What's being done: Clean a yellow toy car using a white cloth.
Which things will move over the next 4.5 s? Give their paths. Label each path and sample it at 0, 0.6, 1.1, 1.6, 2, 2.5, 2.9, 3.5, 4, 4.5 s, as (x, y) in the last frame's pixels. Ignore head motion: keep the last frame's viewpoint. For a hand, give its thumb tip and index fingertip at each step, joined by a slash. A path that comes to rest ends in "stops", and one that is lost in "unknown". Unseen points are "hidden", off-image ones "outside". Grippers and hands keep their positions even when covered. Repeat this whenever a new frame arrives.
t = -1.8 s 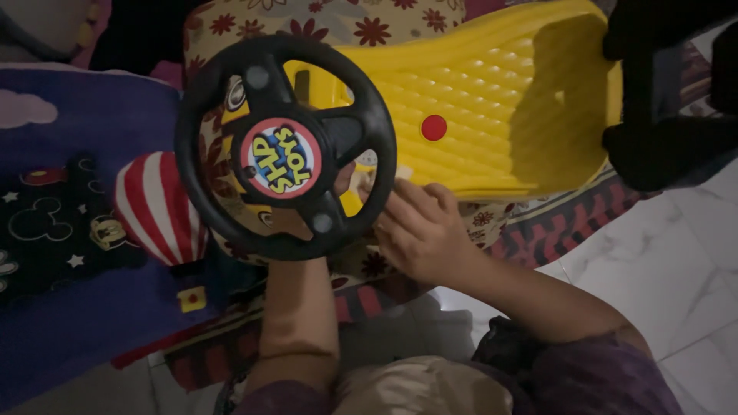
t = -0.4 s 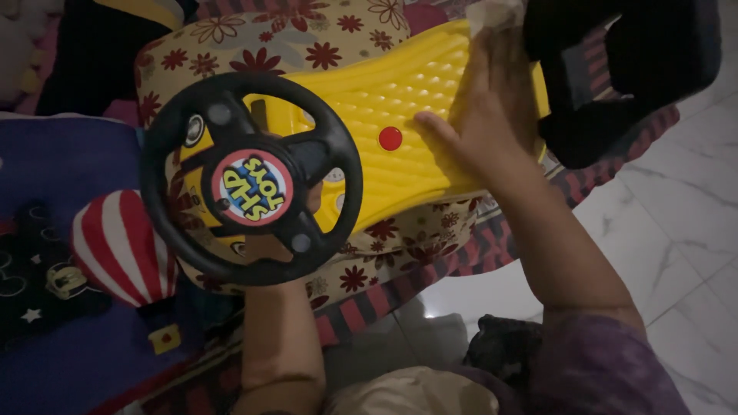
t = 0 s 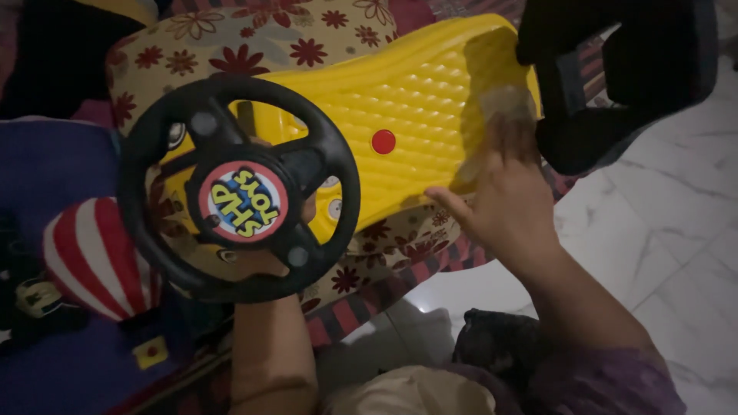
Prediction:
yellow ride-on toy car: (367, 145) (363, 146) (350, 144) (342, 141) (350, 133) (332, 126) (341, 128) (342, 122) (307, 132) (302, 133)
white cloth: (504, 106) (467, 96) (478, 96) (470, 72) (380, 137) (285, 74) (358, 28) (408, 96) (373, 57) (371, 152)
left hand: (315, 207)/(270, 181) (284, 200)/(235, 175) (293, 200)/(248, 175) (287, 207)/(240, 183) (252, 217)/(201, 199) (222, 212)/(168, 195) (212, 191)/(158, 175) (271, 113)/(197, 85) (242, 118)/(187, 78) (273, 158)/(220, 110)
right hand: (428, 193)/(501, 115) (412, 192)/(468, 105) (422, 186)/(474, 109) (415, 164)/(470, 90) (364, 222)/(380, 146) (286, 188)/(282, 100) (336, 116)/(362, 39) (411, 148)/(410, 111) (381, 96)/(371, 64) (351, 215)/(372, 151)

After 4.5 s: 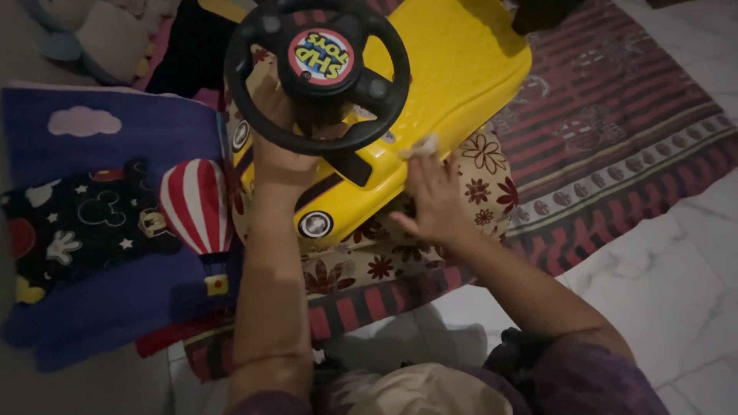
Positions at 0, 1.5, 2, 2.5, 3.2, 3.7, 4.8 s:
yellow ride-on toy car: (375, 106) (386, 90) (387, 85) (388, 84) (381, 101) (375, 94) (427, 69)
white cloth: (422, 148) (423, 127) (458, 134) (429, 150) hidden hidden (433, 125)
left hand: (349, 124)/(321, 79) (328, 106)/(310, 81) (327, 101)/(309, 74) (333, 99)/(307, 75) (343, 126)/(337, 93) (284, 126)/(284, 108) (370, 110)/(350, 117)
right hand: (396, 201)/(423, 147) (403, 192)/(424, 139) (401, 191)/(443, 143) (386, 224)/(414, 168) (401, 180)/(427, 118) (401, 163)/(430, 102) (400, 210)/(429, 141)

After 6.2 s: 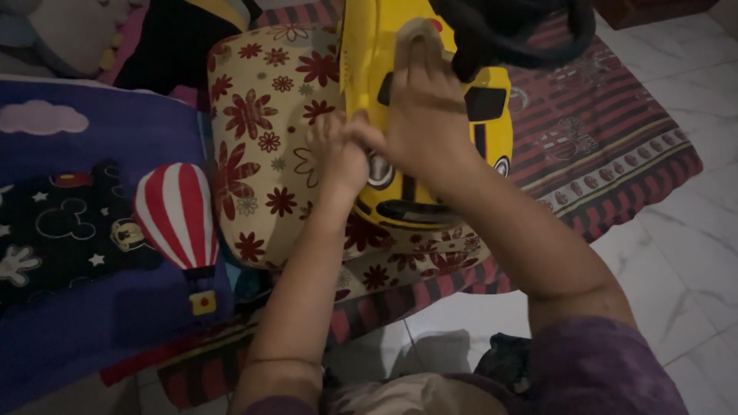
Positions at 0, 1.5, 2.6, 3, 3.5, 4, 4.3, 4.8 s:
yellow ride-on toy car: (429, 63) (424, 67) (424, 67) (424, 67) (421, 62) (411, 65) (416, 57) (420, 57)
white cloth: (419, 41) (446, 144) (502, 171) (511, 130) (515, 43) (504, 59) (466, 115) (438, 122)
left hand: (360, 127)/(361, 114) (435, 158)/(409, 140) (465, 223)/(454, 209) (452, 187)/(432, 174) (420, 148)/(393, 95) (414, 142)/(385, 89) (374, 129)/(356, 88) (349, 120)/(339, 84)
right hand: (345, 129)/(412, 39) (475, 169)/(484, 164) (535, 138)/(541, 126) (548, 128)/(554, 108) (448, 108)/(458, 70) (432, 126)/(453, 73) (407, 169)/(451, 105) (374, 205)/(419, 116)

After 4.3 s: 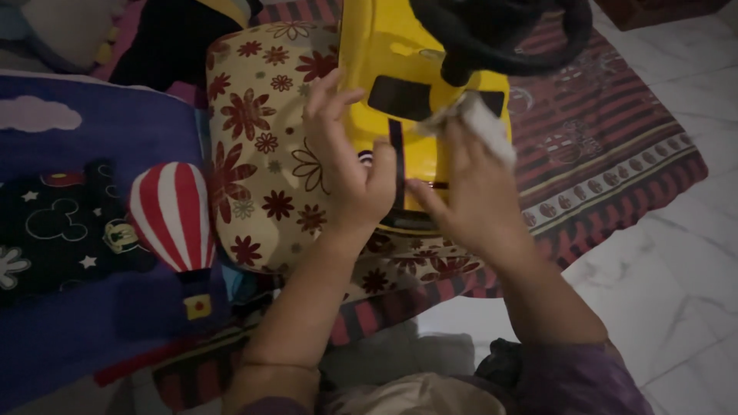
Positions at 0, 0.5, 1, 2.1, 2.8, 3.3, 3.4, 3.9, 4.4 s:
white cloth: (475, 122) (447, 130) (424, 86) (406, 197) (442, 222) (442, 212) (409, 211) (460, 213) (518, 134)
left hand: (380, 136)/(363, 94) (355, 125)/(344, 88) (347, 112)/(349, 92) (344, 105)/(340, 89) (362, 104)/(340, 88) (358, 103)/(332, 87) (358, 105)/(337, 89) stops
right hand: (413, 177)/(460, 111) (379, 214)/(427, 122) (372, 201)/(404, 86) (372, 271)/(387, 197) (415, 260)/(430, 217) (408, 255)/(421, 208) (387, 256)/(398, 209) (429, 244)/(438, 202) (492, 203)/(500, 134)

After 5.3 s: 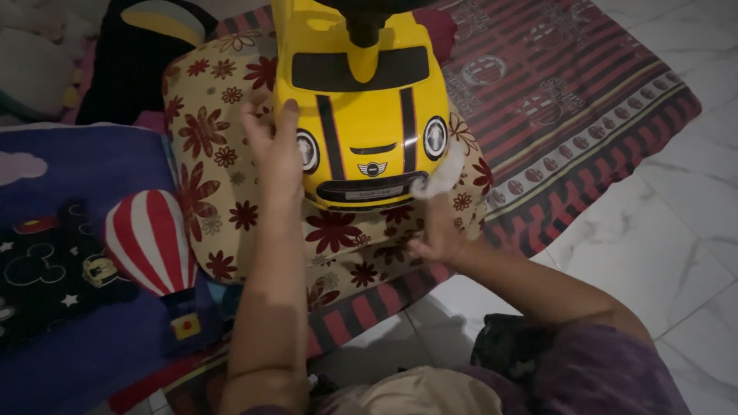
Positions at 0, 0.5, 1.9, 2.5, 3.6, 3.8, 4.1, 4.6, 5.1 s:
yellow ride-on toy car: (355, 48) (354, 49) (373, 55) (372, 45) (395, 47) (396, 47) (401, 46) (400, 54) (334, 69)
white cloth: (443, 172) (454, 94) (347, 211) (479, 167) hidden hidden hidden hidden hidden
left hand: (289, 103)/(268, 89) (287, 103)/(266, 88) (307, 99)/(287, 94) (307, 100)/(294, 99) (409, 151)/(371, 137) (369, 125)/(339, 114) (299, 93)/(302, 95) (292, 97)/(319, 92) (258, 146)/(274, 126)
right hand: (409, 235)/(418, 183) (444, 164)/(450, 107) (344, 243)/(333, 213) (428, 215)/(437, 176) (528, 105)/(491, 101) (520, 104)/(487, 96) (529, 97)/(485, 100) (531, 99)/(487, 101) (497, 33)/(470, 43)

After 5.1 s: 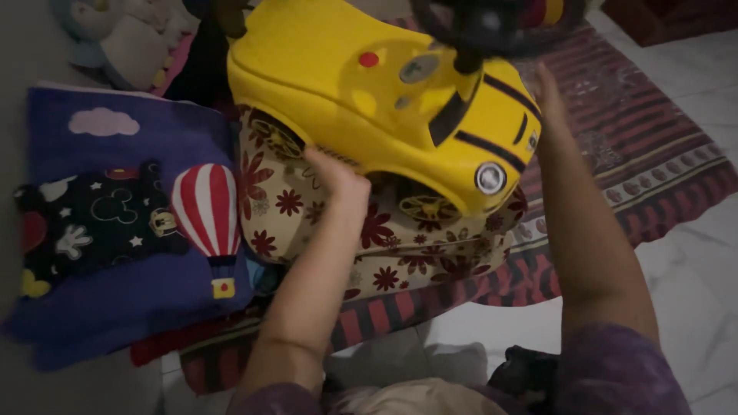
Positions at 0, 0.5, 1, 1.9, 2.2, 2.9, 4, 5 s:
yellow ride-on toy car: (386, 83) (389, 76) (388, 75) (372, 68) (380, 62) (382, 72) (375, 62) (375, 61)
white cloth: hidden (476, 116) (471, 112) (490, 56) (495, 15) (451, 74) (453, 80) (501, 112)
left hand: (308, 142)/(323, 127) (305, 136)/(323, 125) (308, 125)/(322, 117) (323, 154)/(351, 134) (357, 133)/(365, 140) (377, 106)/(356, 84) (384, 104)/(359, 78) (380, 105)/(357, 84)
right hand: (543, 68)/(515, 75) (487, 119)/(487, 101) (387, 180)/(403, 118) (406, 133)/(433, 66) (423, 78)/(447, 21) (425, 102)/(458, 55) (406, 129)/(452, 79) (450, 143)/(510, 107)

